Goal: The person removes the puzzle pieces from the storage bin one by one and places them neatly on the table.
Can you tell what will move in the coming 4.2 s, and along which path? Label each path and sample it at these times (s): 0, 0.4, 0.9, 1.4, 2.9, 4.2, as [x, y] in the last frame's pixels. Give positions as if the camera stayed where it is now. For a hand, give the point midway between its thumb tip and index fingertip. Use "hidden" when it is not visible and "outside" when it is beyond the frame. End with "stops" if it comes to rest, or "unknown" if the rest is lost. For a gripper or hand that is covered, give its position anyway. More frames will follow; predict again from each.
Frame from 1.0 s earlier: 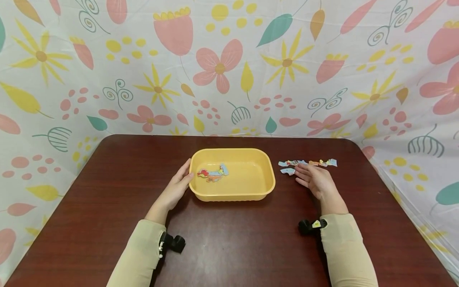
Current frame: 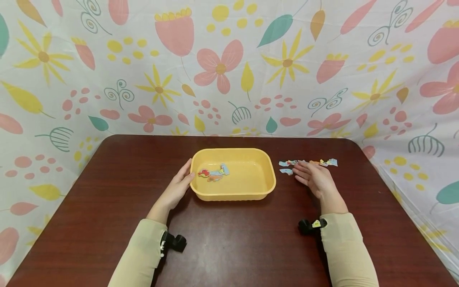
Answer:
right hand: [307, 160] [303, 158] [298, 153] [286, 149] [243, 156] [231, 164]

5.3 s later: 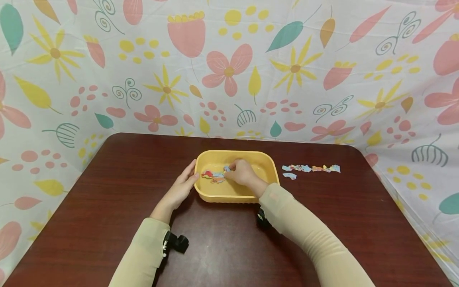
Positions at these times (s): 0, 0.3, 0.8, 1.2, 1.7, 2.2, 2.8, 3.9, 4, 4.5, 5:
blue and yellow puzzle piece: [227, 169] [227, 169] [226, 170] [227, 171] [228, 172] [235, 169] [248, 165] [273, 160] [276, 161] [291, 166] [302, 171]
right hand: [234, 171] [233, 171] [235, 172] [234, 169] [236, 168] [243, 164] [260, 161] [286, 158] [289, 158] [305, 162] [317, 167]

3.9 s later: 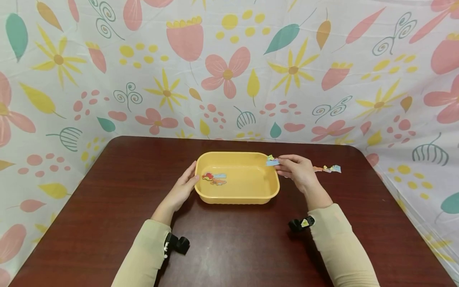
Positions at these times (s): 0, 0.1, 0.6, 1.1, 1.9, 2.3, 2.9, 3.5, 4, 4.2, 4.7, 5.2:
blue and yellow puzzle piece: [273, 161] [275, 161] [291, 166] [302, 172] [304, 176] stops
right hand: [285, 159] [288, 159] [305, 163] [317, 167] [319, 172] [319, 172] [324, 170] [317, 164] [308, 161] [304, 161] [294, 158] [283, 156]

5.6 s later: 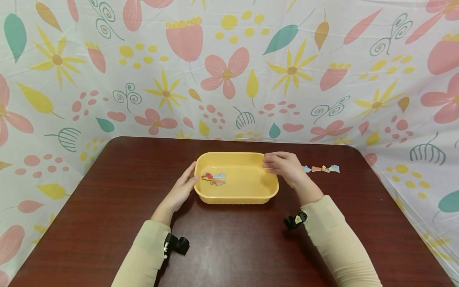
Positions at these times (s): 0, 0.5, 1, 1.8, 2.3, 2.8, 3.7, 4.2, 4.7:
right hand: [273, 156] [259, 158] [245, 161] [230, 163] [229, 166] [229, 170] [230, 176] [230, 176] [232, 173]

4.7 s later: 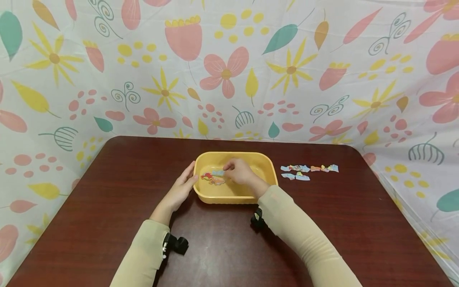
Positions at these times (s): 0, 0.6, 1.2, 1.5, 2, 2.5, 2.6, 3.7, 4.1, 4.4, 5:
long light blue puzzle piece: [218, 173] [225, 170] [240, 162] [248, 161] [264, 162] [281, 165] [283, 165] [314, 166] [317, 170] [320, 174] [319, 175]
right hand: [232, 172] [238, 167] [254, 158] [262, 155] [276, 156] [293, 157] [295, 158] [329, 163] [334, 166] [335, 167] [332, 169]

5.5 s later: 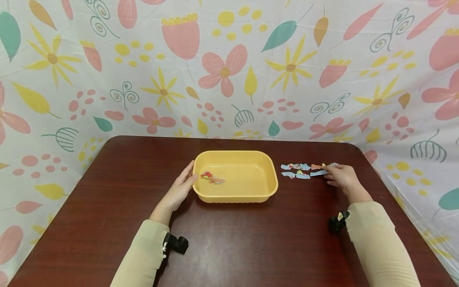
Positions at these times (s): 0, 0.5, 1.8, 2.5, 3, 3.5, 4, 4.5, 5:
right hand: [333, 165] [334, 163] [311, 155] [291, 154] [275, 156] [257, 158] [243, 160] [230, 162] [221, 161]

